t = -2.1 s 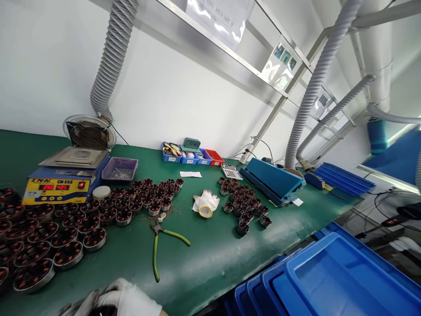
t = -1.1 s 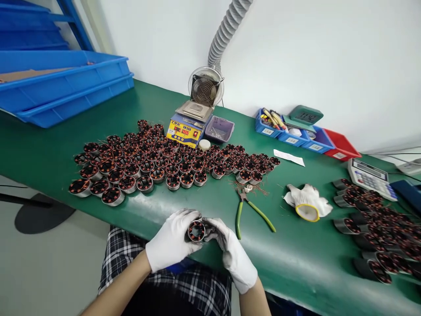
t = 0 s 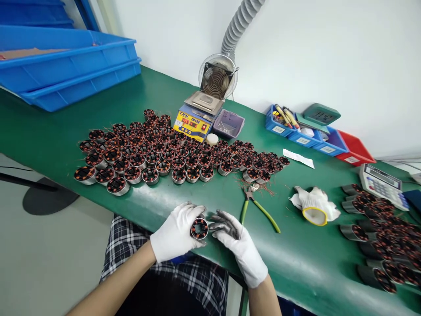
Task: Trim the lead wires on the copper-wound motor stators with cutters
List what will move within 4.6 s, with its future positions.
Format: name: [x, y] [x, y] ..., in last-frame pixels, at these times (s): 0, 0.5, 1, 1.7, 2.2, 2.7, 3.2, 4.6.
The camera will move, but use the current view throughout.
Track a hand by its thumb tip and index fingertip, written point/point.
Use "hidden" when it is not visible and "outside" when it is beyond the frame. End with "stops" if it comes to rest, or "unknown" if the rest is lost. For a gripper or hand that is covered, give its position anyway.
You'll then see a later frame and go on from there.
left hand: [201, 244]/[204, 209] [201, 246]/[206, 211] [200, 248]/[205, 223] [203, 243]/[202, 221] [196, 239]/[198, 219] [191, 233]/[191, 224] [199, 254]/[193, 213] [202, 240]/[209, 219]
right hand: [217, 230]/[216, 214] [207, 221]/[208, 224] [202, 237]/[195, 232] [217, 237]/[209, 237] [207, 239]/[200, 232] [210, 233]/[208, 239] [230, 254]/[236, 236] [215, 234]/[209, 230]

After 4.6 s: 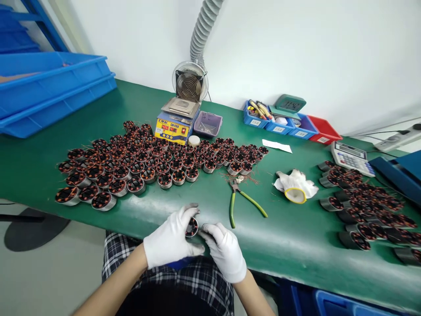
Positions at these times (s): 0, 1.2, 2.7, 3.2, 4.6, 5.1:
green-handled wire cutters: [237, 191] [237, 191] [237, 194] [249, 215] [270, 192] outside
copper-wound motor stator: [191, 227] [195, 244] [197, 229] [198, 230] [173, 220] [254, 208]
left hand: [195, 238]/[199, 217] [199, 253]/[206, 235] [199, 228]/[200, 233] [198, 227]/[199, 233] [168, 229]/[172, 225] [248, 220]/[254, 213]
right hand: [205, 229]/[200, 227] [213, 238]/[211, 250] [229, 196]/[242, 190] [238, 218]/[238, 212] [267, 192]/[264, 191] outside

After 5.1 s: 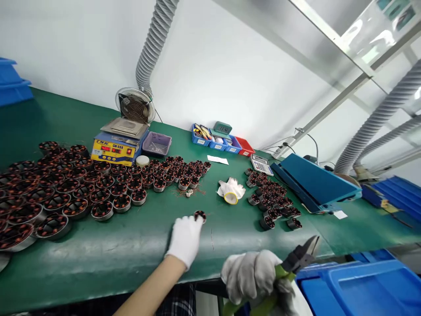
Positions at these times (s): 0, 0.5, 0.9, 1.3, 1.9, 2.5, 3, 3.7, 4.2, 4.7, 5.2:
green-handled wire cutters: [286, 270] [215, 233] [219, 238] [195, 209] [174, 211] stops
copper-wound motor stator: [138, 197] [138, 197] [142, 213] [122, 242] [144, 255] [145, 256] [143, 258] [143, 259] [148, 258] [152, 260] [152, 261]
left hand: [196, 230]/[201, 222] [168, 217]/[165, 198] [141, 213]/[142, 211] [122, 248]/[126, 243] [143, 269]/[140, 227] [147, 273]/[146, 238] [152, 275]/[148, 247] [143, 286]/[149, 242] [169, 266]/[153, 227] [154, 261]/[154, 262] [152, 265]/[154, 256]
right hand: [284, 277]/[265, 287] [204, 236]/[203, 235] [215, 236]/[213, 239] [186, 211]/[189, 214] [144, 250]/[145, 239] [176, 229]/[180, 220] [148, 241]/[151, 246] [175, 230]/[179, 227] [161, 267]/[153, 239] [163, 249]/[166, 260] [160, 258]/[155, 261]

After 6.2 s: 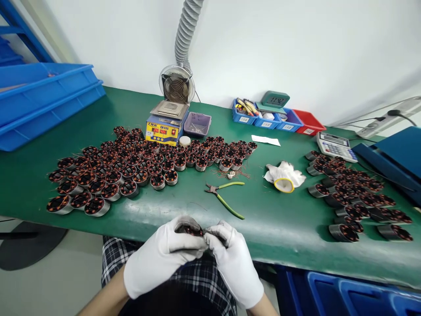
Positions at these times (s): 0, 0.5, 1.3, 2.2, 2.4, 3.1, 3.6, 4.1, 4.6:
green-handled wire cutters: [216, 190] [216, 190] [216, 190] [239, 208] [222, 246] [210, 239] [209, 190] [286, 187] [237, 202]
copper-wound motor stator: [191, 235] [188, 246] [184, 230] [195, 226] [196, 228] [194, 228] [168, 216] [180, 221] [211, 225]
left hand: [192, 248]/[203, 238] [192, 244]/[197, 228] [187, 239]/[191, 222] [196, 225]/[198, 230] [196, 225]/[198, 230] [195, 225]/[197, 229] [169, 214]/[171, 210] [174, 230]/[181, 225] [213, 225]/[218, 222]
right hand: [207, 234]/[207, 245] [206, 238]/[205, 249] [207, 226]/[204, 230] [229, 217]/[226, 208] [220, 260]/[218, 258] [205, 245]/[207, 253] [209, 193]/[207, 190] [272, 192]/[261, 189] [237, 205]/[234, 200]

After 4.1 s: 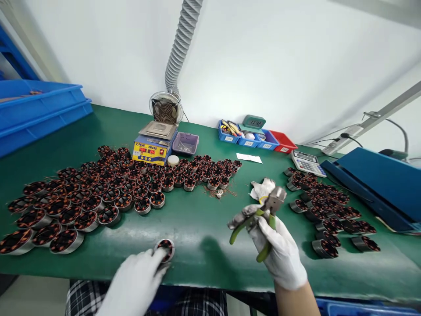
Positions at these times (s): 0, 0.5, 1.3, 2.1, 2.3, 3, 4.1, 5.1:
green-handled wire cutters: [266, 211] [225, 224] [218, 211] stops
copper-wound motor stator: [165, 250] [199, 251] hidden hidden hidden hidden hidden hidden
copper-wound motor stator: [143, 205] [143, 205] [142, 236] [143, 240] [153, 241] [171, 248] [167, 250] [164, 248]
left hand: [158, 261]/[167, 255] [201, 251]/[206, 247] [141, 243]/[143, 235] [143, 247]/[146, 222] [156, 251]/[157, 224] [174, 256]/[169, 225] [170, 262]/[167, 222] [167, 254]/[166, 224]
right hand: [254, 216]/[245, 211] [225, 227]/[222, 221] [164, 214]/[160, 201] unknown

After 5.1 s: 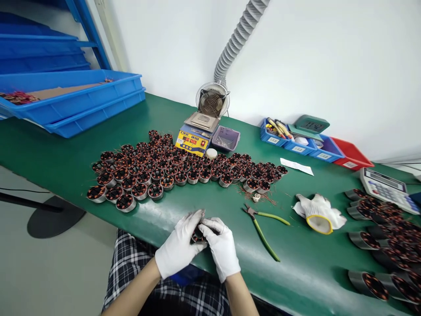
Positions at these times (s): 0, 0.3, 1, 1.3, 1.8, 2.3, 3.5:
copper-wound motor stator: [198, 233] [200, 235] [200, 239] [197, 238] [201, 240] stops
left hand: [198, 240]/[202, 213] [202, 246]/[203, 221] [203, 250]/[205, 229] [204, 256]/[204, 226] [208, 250]/[211, 223] [203, 244]/[207, 241] [209, 254]/[209, 235]
right hand: [200, 226]/[198, 225] [237, 216]/[237, 216] [211, 232]/[209, 234] [237, 233]/[236, 228] [212, 250]/[203, 230] [211, 239]/[213, 248] [220, 240]/[214, 249]

